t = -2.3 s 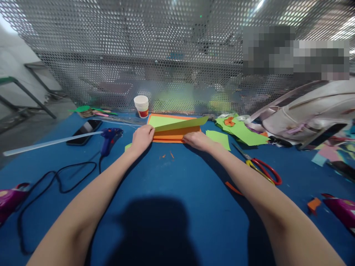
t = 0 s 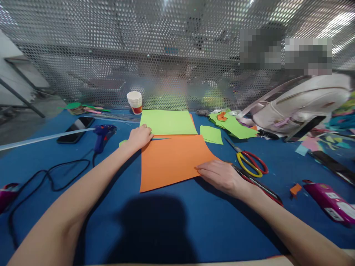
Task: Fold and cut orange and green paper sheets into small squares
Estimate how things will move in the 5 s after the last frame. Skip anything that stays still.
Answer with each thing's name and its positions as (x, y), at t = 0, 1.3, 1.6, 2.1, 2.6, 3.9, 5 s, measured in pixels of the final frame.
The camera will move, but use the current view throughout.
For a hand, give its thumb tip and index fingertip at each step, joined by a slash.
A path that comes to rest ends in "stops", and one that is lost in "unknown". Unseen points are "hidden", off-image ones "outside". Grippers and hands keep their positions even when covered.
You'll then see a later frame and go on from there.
orange paper sheet: (174, 160) (179, 176) (173, 173) (169, 180) (176, 175) (180, 174) (183, 171)
left hand: (151, 134)/(150, 135) (165, 153)/(163, 139) (164, 152)/(166, 140) (164, 153)/(171, 148) (153, 155)/(156, 153) (141, 159)/(141, 154) (138, 185)/(142, 188)
right hand: (202, 175)/(195, 174) (219, 154)/(221, 138) (220, 140)/(216, 140) (205, 159)/(207, 161) (210, 158)/(211, 157) (184, 217)/(175, 199) (199, 186)/(203, 192)

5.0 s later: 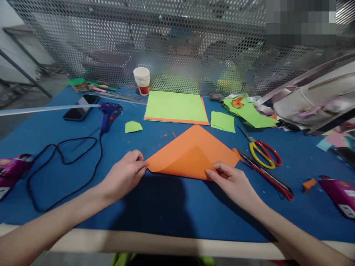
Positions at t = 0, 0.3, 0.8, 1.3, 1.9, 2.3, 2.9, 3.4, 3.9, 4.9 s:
orange paper sheet: (191, 155) (188, 154) (185, 160) (185, 197) (188, 189) (185, 179) (182, 187) (183, 183) (183, 184) (187, 182)
left hand: (144, 166)/(147, 168) (144, 178)/(145, 180) (152, 193)/(141, 202) (169, 154)/(172, 143) (170, 150)/(165, 141) (167, 137)/(159, 134) (160, 144)/(153, 143) (161, 144)/(153, 144) (161, 145)/(152, 145) (160, 139)/(156, 139)
right hand: (207, 170)/(210, 177) (206, 163)/(209, 171) (212, 177)/(210, 181) (221, 184)/(214, 194) (223, 143)/(221, 146) (222, 136)/(217, 131) (213, 123)/(218, 107) (219, 134)/(215, 111) (222, 136)/(217, 111) (194, 138)/(192, 136)

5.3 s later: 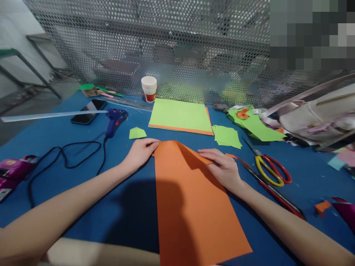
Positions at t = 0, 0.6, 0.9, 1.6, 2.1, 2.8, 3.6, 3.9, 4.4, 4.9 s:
orange paper sheet: (192, 201) (187, 218) (186, 216) (183, 216) (183, 217) (183, 215) (181, 214) (181, 214) (180, 215) (181, 217)
left hand: (160, 142)/(162, 144) (152, 143)/(157, 146) (151, 144)/(156, 145) (149, 144)/(155, 144) (150, 142)/(155, 141) (151, 142)/(157, 143) (152, 141)/(158, 143) (152, 142)/(158, 143) (147, 139)/(155, 137) (177, 174)/(173, 155)
right hand: (205, 160)/(200, 157) (193, 191)/(179, 184) (187, 194)/(174, 186) (182, 199)/(169, 192) (181, 199)/(169, 191) (178, 200)/(168, 192) (170, 203)/(163, 193) stops

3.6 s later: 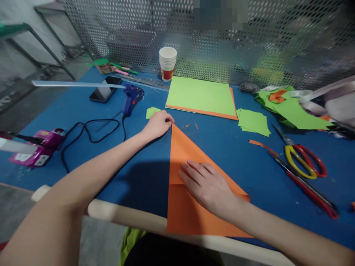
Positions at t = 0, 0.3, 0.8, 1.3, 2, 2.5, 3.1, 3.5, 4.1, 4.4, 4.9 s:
left hand: (169, 122)/(174, 124) (169, 122)/(174, 124) (165, 118)/(173, 117) (194, 155)/(190, 137) (192, 151)/(189, 134) (192, 148)/(186, 132) (189, 148)/(183, 132) (186, 146)/(184, 132) (184, 147)/(183, 132) (187, 163)/(183, 133) (180, 168)/(178, 130)
right hand: (188, 181)/(180, 172) (189, 181)/(180, 172) (189, 181)/(179, 172) (187, 181)/(179, 171) (189, 183)/(179, 173) (189, 182)/(180, 173) (191, 183)/(180, 173) (192, 183)/(180, 174) (192, 182)/(180, 174) (189, 182)/(179, 174) (191, 189)/(186, 180)

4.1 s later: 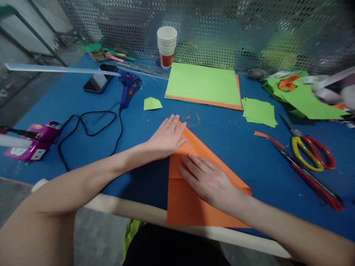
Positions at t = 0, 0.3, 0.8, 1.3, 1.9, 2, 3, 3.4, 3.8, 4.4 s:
left hand: (185, 140)/(184, 124) (187, 156)/(183, 125) (180, 161)/(178, 122) (180, 159)/(180, 121) (180, 159)/(180, 118) (181, 159)/(180, 117) (181, 159)/(183, 117) (180, 160)/(179, 118) (178, 159)/(176, 117) (202, 175)/(197, 136)
right hand: (193, 175)/(180, 167) (189, 175)/(180, 167) (191, 182)/(186, 174) (181, 130)/(177, 128) (200, 147)/(186, 145) (205, 150)/(190, 148) (174, 142)/(182, 116) (183, 159)/(193, 135) (211, 182)/(221, 152) (207, 183)/(216, 150)

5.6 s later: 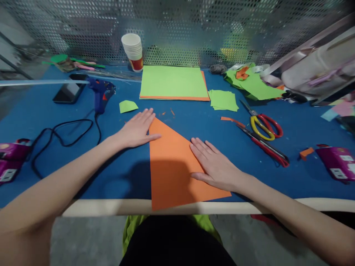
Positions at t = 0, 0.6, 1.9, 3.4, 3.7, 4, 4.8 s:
orange paper sheet: (180, 170) (181, 167) (178, 154) (180, 148) (190, 125) (196, 133) (197, 132)
left hand: (163, 136)/(156, 115) (158, 192)/(168, 165) (169, 188)/(168, 186) (191, 121)/(194, 117) (182, 103)/(183, 99) (172, 119)/(173, 115) (163, 119)/(161, 118)
right hand: (190, 174)/(190, 143) (239, 183)/(225, 168) (213, 173)/(206, 171) (207, 114)/(210, 113) unknown

